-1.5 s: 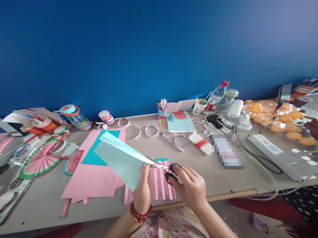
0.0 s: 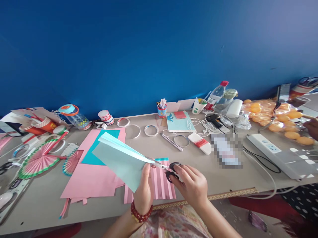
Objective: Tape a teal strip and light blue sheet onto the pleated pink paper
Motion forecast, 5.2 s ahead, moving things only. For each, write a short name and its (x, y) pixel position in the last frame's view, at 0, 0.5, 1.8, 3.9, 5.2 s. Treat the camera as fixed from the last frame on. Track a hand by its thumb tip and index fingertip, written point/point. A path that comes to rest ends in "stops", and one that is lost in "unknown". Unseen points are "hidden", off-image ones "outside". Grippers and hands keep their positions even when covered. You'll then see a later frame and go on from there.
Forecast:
light blue paper sheet: (122, 159) hidden (123, 160) (130, 156) (126, 158)
right hand: (173, 173)/(173, 169) (173, 173)/(173, 169) (171, 172)/(172, 168) (171, 166)/(172, 164) (169, 168)/(170, 165)

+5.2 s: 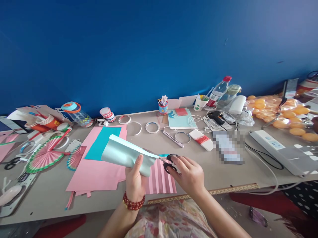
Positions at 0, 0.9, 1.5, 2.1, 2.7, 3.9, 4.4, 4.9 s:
light blue paper sheet: (127, 153) (125, 154) (126, 154) (125, 154) (125, 153) (147, 144) (148, 139) (147, 139)
black-handled scissors: (166, 161) (164, 161) (164, 160) (164, 159) (163, 159) (180, 152) (177, 152) (181, 150)
left hand: (140, 154)/(137, 146) (143, 154)/(141, 150) (143, 153)/(141, 150) (143, 153)/(141, 150) (143, 153)/(142, 150) (146, 148)/(145, 143) (142, 146)/(142, 147) (142, 150)/(142, 153)
right hand: (169, 163)/(171, 160) (168, 164)/(170, 161) (168, 163)/(170, 159) (168, 163)/(170, 160) (168, 162)/(169, 160) (184, 156)/(187, 155) (182, 156)/(185, 153) (159, 152)/(155, 147)

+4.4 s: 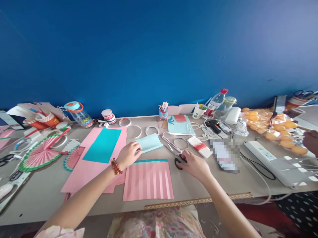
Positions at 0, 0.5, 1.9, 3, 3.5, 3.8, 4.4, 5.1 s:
light blue paper sheet: (149, 143) (148, 143) (173, 149) (176, 151) (176, 151) (176, 150) (159, 146) (141, 139)
left hand: (143, 150)/(142, 150) (142, 154)/(142, 157) (157, 163)/(164, 159) (159, 164)/(163, 161) (159, 164)/(163, 162) (157, 164)/(163, 163) (156, 154)/(153, 156) (149, 146)/(147, 150)
right hand: (181, 162)/(184, 159) (158, 156)/(155, 152) (174, 160)/(172, 162) (176, 164)/(173, 165) (176, 164)/(173, 165) (176, 162)/(173, 163) (162, 153)/(158, 154) (182, 159)/(184, 160)

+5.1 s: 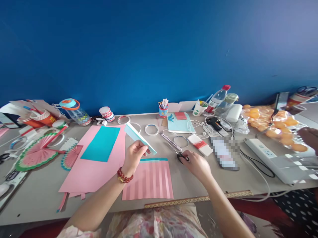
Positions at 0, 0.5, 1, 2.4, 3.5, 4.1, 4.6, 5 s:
light blue paper sheet: (139, 138) (139, 138) (136, 138) (140, 141) (143, 140) (144, 136) (149, 146) (147, 134)
black-handled scissors: (179, 154) (174, 160) (171, 162) (170, 161) (171, 160) (172, 171) (164, 173) (167, 171)
left hand: (147, 145)/(146, 149) (146, 144)/(145, 148) (147, 146)/(147, 148) (153, 149)/(152, 154) (152, 148)/(152, 152) (141, 144)/(141, 138) (143, 147)/(143, 148) (145, 152)/(153, 143)
right hand: (181, 157)/(183, 158) (178, 166)/(179, 160) (175, 165)/(175, 161) (176, 166)/(177, 165) (177, 167)/(177, 164) (172, 178)/(179, 179) (163, 179)/(166, 181) (165, 176)/(171, 179)

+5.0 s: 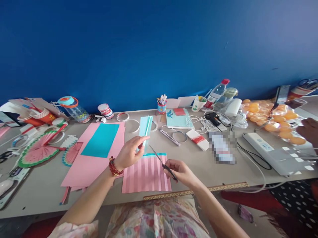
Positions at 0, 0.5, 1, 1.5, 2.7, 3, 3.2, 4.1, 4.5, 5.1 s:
light blue paper sheet: (145, 130) (153, 140) (154, 141) (154, 141) (155, 143) (155, 143) (155, 143) (143, 132) (141, 129) (145, 129)
black-handled scissors: (164, 165) (166, 170) (168, 170) (167, 171) (167, 169) (166, 168) (166, 167) (174, 150) (173, 152) (172, 159)
left hand: (143, 147)/(151, 139) (143, 152)/(154, 146) (143, 152)/(154, 147) (142, 153)/(154, 148) (143, 152)/(154, 149) (143, 151)/(154, 148) (144, 150)/(154, 147) (141, 140)/(146, 133) (141, 142)/(146, 133) (146, 147)/(149, 139)
right hand: (163, 169)/(169, 173) (167, 175)/(173, 178) (168, 176)/(175, 179) (167, 176)/(174, 179) (167, 174)/(175, 177) (167, 174)/(175, 176) (166, 172)/(174, 175) (178, 155)/(181, 154) (178, 157)/(180, 156) (149, 146)/(152, 149)

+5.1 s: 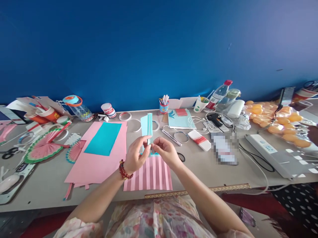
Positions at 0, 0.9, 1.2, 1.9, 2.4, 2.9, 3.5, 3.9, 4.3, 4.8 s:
light blue paper sheet: (147, 128) (140, 111) (144, 126) stops
small light blue paper strip: (151, 147) (169, 144) (167, 149) (154, 149) (154, 146) (154, 150) (153, 149) (154, 150) (154, 148) (161, 156)
thin tape roll: (180, 137) (180, 137) (180, 137) (179, 136) (166, 142) (162, 144) hidden hidden hidden hidden
left hand: (148, 145)/(151, 137) (144, 122)/(145, 118) (162, 148)/(163, 145) (151, 148)/(152, 148) (157, 145)/(159, 143) (155, 147)/(154, 149) (151, 145)/(149, 147) (151, 149)/(150, 150) (151, 148)/(151, 149) (156, 152)/(160, 155)
right hand: (151, 144)/(154, 148) (170, 142)/(171, 144) (171, 148)/(172, 151) (185, 142)/(182, 143) (173, 149)/(172, 150) (168, 151)/(167, 153) (163, 147)/(160, 147) (167, 147)/(166, 149) (169, 148)/(168, 150) (166, 158)/(168, 159)

